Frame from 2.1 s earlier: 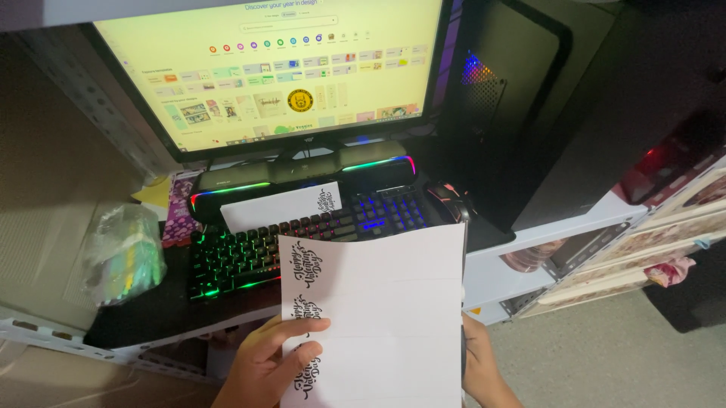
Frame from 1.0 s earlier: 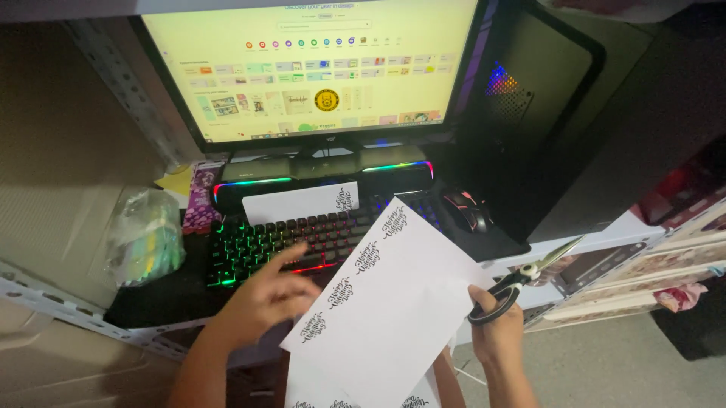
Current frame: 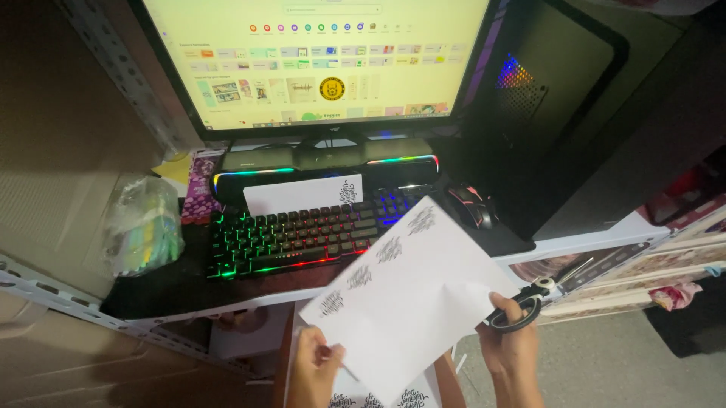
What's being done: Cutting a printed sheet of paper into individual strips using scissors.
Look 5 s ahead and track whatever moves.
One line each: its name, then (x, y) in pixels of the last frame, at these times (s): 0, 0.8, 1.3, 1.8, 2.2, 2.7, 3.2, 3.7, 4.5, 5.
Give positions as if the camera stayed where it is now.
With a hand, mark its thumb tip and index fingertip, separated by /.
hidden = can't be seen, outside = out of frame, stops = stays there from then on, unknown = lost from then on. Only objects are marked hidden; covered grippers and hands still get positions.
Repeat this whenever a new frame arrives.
white sheet printed with Valentine's greetings: (408, 300) (357, 271) stops
black and white handled scissors: (538, 294) (476, 301) (448, 331) (418, 362) stops
left hand: (338, 350)/(324, 348) (370, 331)/(379, 337) (399, 318)/(398, 335) (398, 310)/(405, 317) (398, 311)/(406, 317) (399, 310)/(405, 315) (399, 310)/(405, 314) (399, 310)/(406, 319) stops
right hand: (492, 294)/(495, 292) (435, 310)/(429, 315) unknown

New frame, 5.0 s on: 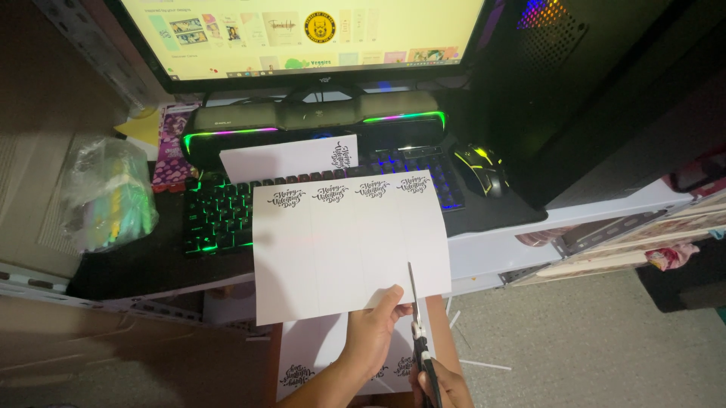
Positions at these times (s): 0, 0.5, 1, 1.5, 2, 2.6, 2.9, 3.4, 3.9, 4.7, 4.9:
white sheet printed with Valentine's greetings: (352, 245) (358, 248) (357, 250) (356, 251) (362, 255) (360, 259) (358, 261) (359, 261) (351, 270) stops
black and white handled scissors: (419, 338) (421, 330) (421, 330) (422, 330) (426, 324) (427, 320) (427, 320) (429, 319) (431, 323) (429, 315) (426, 313)
left hand: (400, 289)/(406, 301) (403, 294)/(409, 299) (403, 296)/(414, 303) (403, 296)/(412, 305) (407, 305)/(400, 330) (408, 306)/(411, 328) (409, 308)/(414, 324) (353, 330)/(341, 322) (290, 300)/(288, 263) (281, 298)/(285, 264) (280, 297)/(283, 265)
right hand: (420, 365)/(410, 388) (420, 359)/(410, 378) (421, 358)/(413, 379) (422, 358)/(417, 386) (422, 353)/(411, 376) (423, 350)/(419, 379) (425, 350)/(420, 374) (427, 348)/(420, 372) (431, 350)/(426, 372) (427, 333)/(405, 349) (422, 334)/(402, 318)

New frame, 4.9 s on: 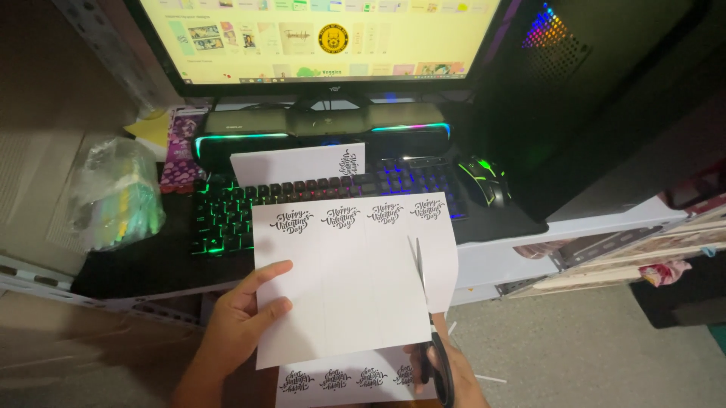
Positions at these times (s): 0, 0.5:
right hand: (428, 342)/(407, 326) (434, 365)/(430, 348)

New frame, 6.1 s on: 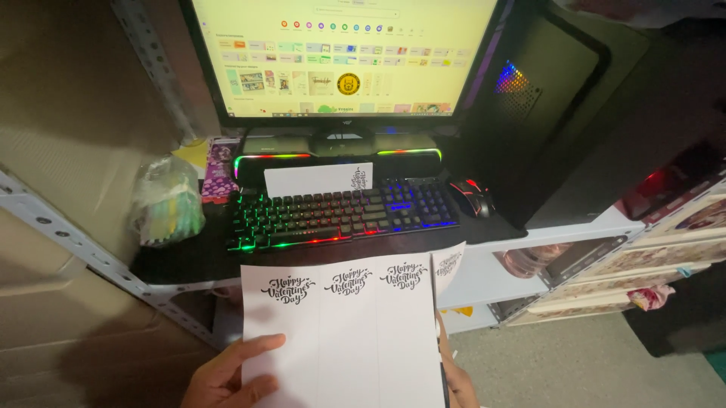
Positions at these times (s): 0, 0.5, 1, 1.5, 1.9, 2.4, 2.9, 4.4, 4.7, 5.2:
white sheet printed with Valentine's greetings: (343, 338) (340, 345) (322, 358) (281, 360) (292, 315) (354, 239) (364, 229) (376, 235) stops
black and white handled scissors: hidden hidden (418, 358) (441, 340) (455, 327) (427, 359) (413, 361) (420, 341) stops
left hand: (276, 382)/(278, 340) (272, 394)/(275, 350) (259, 402)/(260, 360) (219, 391)/(219, 352) (238, 349)/(232, 314) (297, 273)/(291, 240) (305, 264)/(304, 230) (320, 269)/(321, 234) stops

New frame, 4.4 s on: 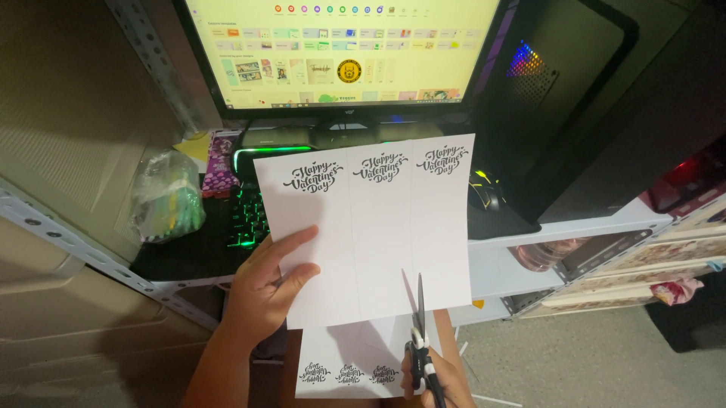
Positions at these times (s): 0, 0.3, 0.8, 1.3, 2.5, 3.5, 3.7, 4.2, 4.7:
white sheet printed with Valentine's greetings: (371, 235) (371, 236) (372, 235) (373, 235) (372, 236) (372, 240) (380, 252) (381, 256) (386, 272)
black and white handled scissors: (419, 343) (419, 344) (418, 343) (418, 342) (419, 339) (420, 342) (425, 344) (427, 345) (435, 348)
left hand: (311, 270)/(313, 233) (312, 270)/(313, 234) (314, 271)/(313, 234) (315, 271)/(314, 233) (315, 272)/(315, 238) (317, 277)/(318, 241) (322, 286)/(325, 252) (324, 289)/(327, 254) (331, 301)/(334, 268)
right hand: (429, 384)/(403, 376) (428, 382)/(402, 376) (429, 382)/(402, 375) (430, 384)/(403, 374) (423, 376)/(404, 380) (421, 376)/(405, 383) (426, 378)/(404, 380) (424, 376)/(409, 386) (428, 374)/(409, 354)

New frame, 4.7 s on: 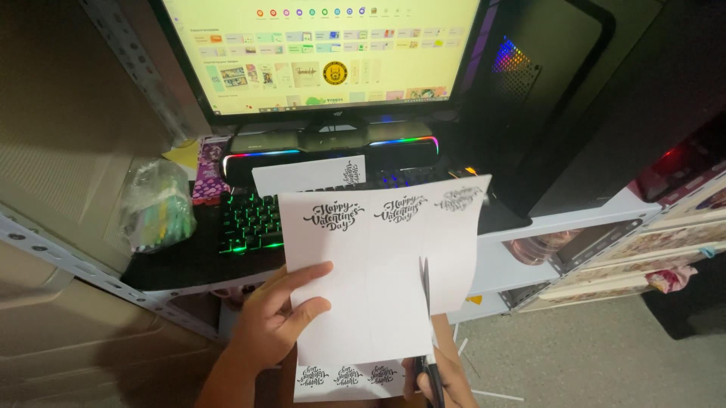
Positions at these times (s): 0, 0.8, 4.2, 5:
white sheet printed with Valentine's greetings: (377, 272) (373, 270) (371, 334) (370, 339)
left hand: (323, 303)/(325, 270) (327, 302)/(324, 259) (338, 353)/(345, 312) (336, 360)/(344, 318)
right hand: (423, 372)/(404, 352) (416, 369)/(403, 362) (430, 364)/(433, 330) (419, 374)/(429, 337)

